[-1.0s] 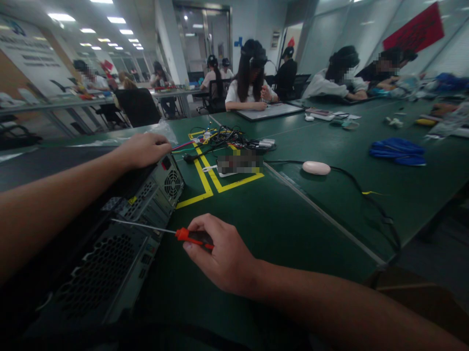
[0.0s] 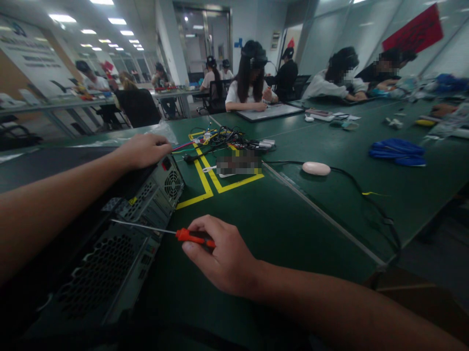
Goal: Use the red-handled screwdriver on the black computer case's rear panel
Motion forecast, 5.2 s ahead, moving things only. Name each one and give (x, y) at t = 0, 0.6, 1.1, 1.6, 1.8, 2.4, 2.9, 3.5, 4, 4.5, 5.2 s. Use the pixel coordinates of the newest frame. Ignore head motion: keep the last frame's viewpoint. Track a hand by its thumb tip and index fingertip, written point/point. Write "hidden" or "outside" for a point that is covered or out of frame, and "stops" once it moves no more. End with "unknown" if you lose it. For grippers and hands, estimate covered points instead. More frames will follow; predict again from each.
red-handled screwdriver: (182, 235) (181, 237) (181, 237) (181, 236) (181, 236) (181, 234) (182, 236) (185, 231) (185, 229) (186, 230) (189, 227)
right hand: (183, 245)/(185, 236) (184, 249)/(185, 238) (184, 247)/(186, 239) (184, 246)/(185, 238) (182, 247)/(185, 238) (183, 240)/(183, 237) (185, 247)/(187, 237) (187, 240)/(187, 233) (186, 236)/(185, 235) (188, 238)/(187, 236) (194, 243)/(192, 228)

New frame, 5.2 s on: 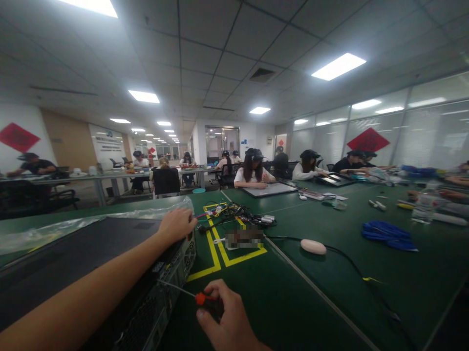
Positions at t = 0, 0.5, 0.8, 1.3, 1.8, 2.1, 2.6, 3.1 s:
right hand: (202, 317)/(202, 299) (202, 316)/(202, 300) (198, 314)/(201, 297) (196, 318)/(203, 300) (197, 297)/(199, 303) (190, 313)/(200, 300) (199, 308)/(205, 300) (201, 298)/(202, 299)

